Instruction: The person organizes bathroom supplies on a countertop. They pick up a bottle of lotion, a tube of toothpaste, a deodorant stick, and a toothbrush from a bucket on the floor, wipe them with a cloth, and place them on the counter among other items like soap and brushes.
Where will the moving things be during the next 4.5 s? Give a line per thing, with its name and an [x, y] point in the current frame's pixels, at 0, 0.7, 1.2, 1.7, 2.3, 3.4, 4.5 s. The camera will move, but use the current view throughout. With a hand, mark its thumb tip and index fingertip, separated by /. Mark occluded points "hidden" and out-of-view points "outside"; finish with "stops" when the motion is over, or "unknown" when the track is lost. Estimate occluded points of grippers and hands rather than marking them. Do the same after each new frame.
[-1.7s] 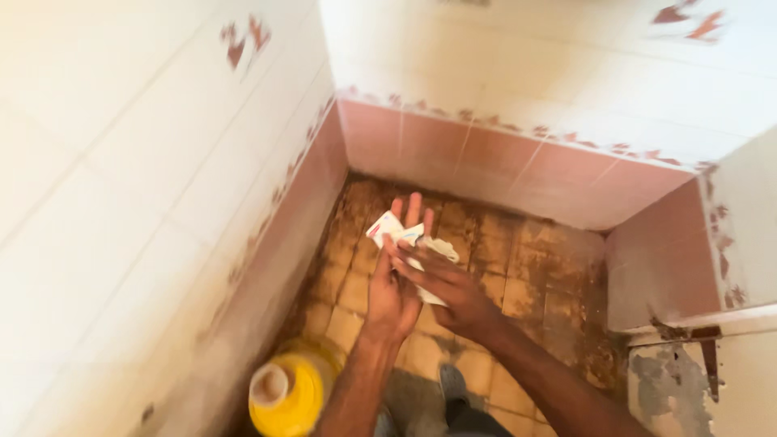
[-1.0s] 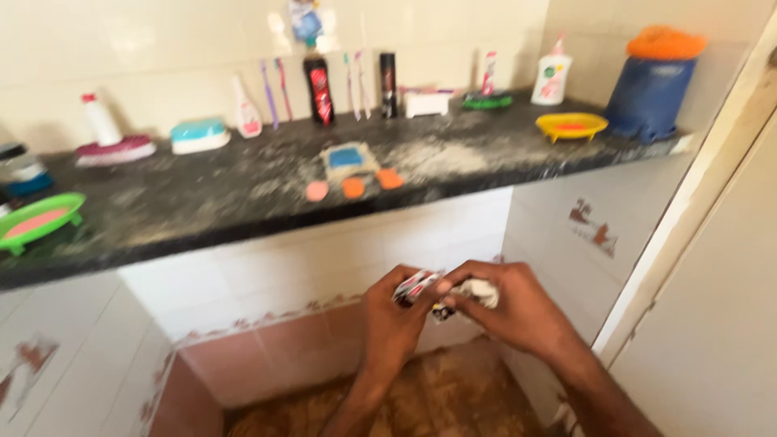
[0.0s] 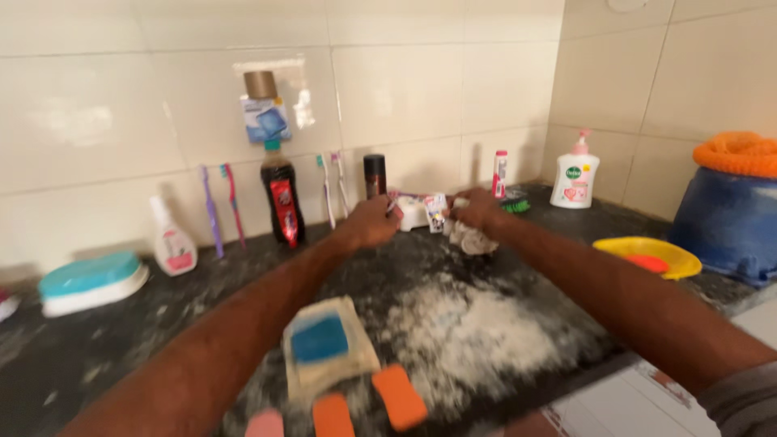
off-white cloth: [471, 235] [463, 245] [473, 247] [468, 244] [339, 252] [244, 266] [390, 303]
small white printed sachet: [395, 206] hidden hidden [424, 178] [176, 220] [85, 292] [85, 292]
left hand: [397, 210]/[394, 208] [423, 208]/[418, 201] [426, 204]/[417, 201] [429, 178]/[414, 179] [178, 227]/[168, 218] [65, 274]/[37, 253] [284, 319]/[276, 313]
right hand: [444, 214]/[447, 208] [442, 228]/[446, 218] [446, 240]/[445, 229] [443, 228]/[441, 220] [296, 246]/[294, 234] [191, 258]/[201, 246] [345, 317]/[343, 303]

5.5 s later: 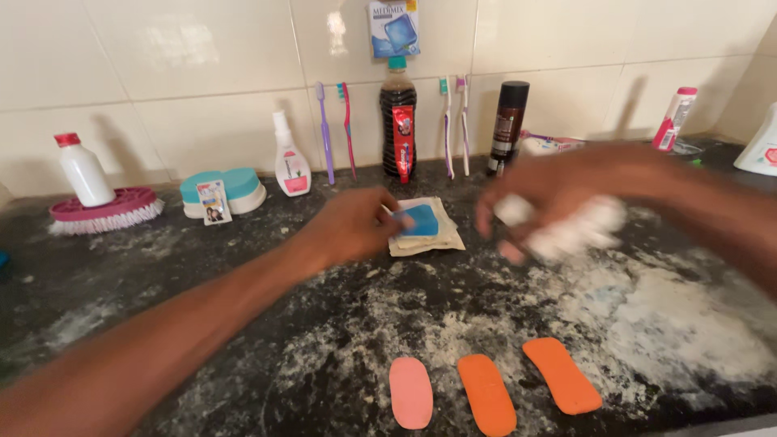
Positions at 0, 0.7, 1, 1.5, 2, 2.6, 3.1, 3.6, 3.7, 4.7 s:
off-white cloth: [568, 228] [547, 289] [525, 281] [491, 332] [538, 260] [566, 267] [518, 235] outside outside hidden
pink soap sliver: [410, 392] [398, 311] [383, 294] [386, 290] [388, 286] [401, 275] hidden hidden hidden hidden
oval orange soap sliver: [487, 393] [487, 393] [487, 393] [458, 338] [432, 284] [440, 273] hidden hidden hidden hidden
rectangular orange soap sliver: [562, 374] [488, 289] [475, 275] [473, 280] [473, 280] [494, 267] [492, 328] stops
left hand: [405, 226]/[393, 218] [389, 344]/[397, 302] [382, 322]/[394, 276] [390, 313]/[399, 282] [406, 311]/[412, 273] [426, 297]/[440, 263] [450, 320]/[442, 256] outside outside outside
right hand: [509, 265]/[489, 239] [511, 312]/[473, 267] [488, 313]/[455, 263] [473, 361]/[437, 332] [486, 269]/[455, 237] [507, 286]/[470, 245] [435, 187]/[439, 177] outside outside outside

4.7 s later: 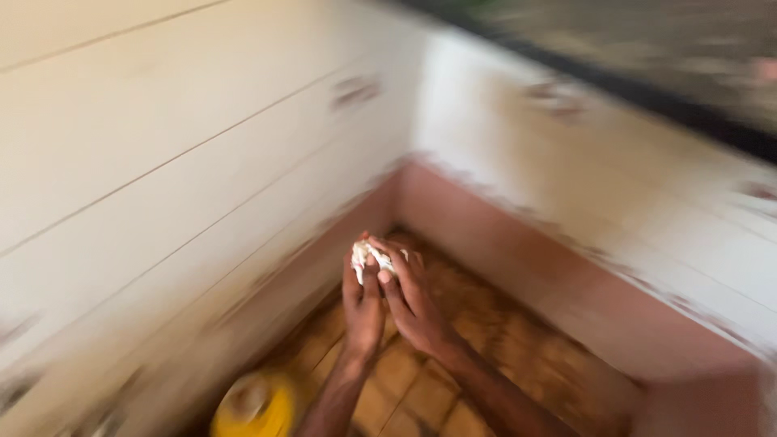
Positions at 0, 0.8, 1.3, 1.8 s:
off-white cloth: [370, 257] outside outside outside
left hand: [371, 261]/[371, 239] [745, 123]/outside outside [727, 40]/[722, 6]
right hand: [385, 271]/[378, 244] [776, 98]/outside outside outside

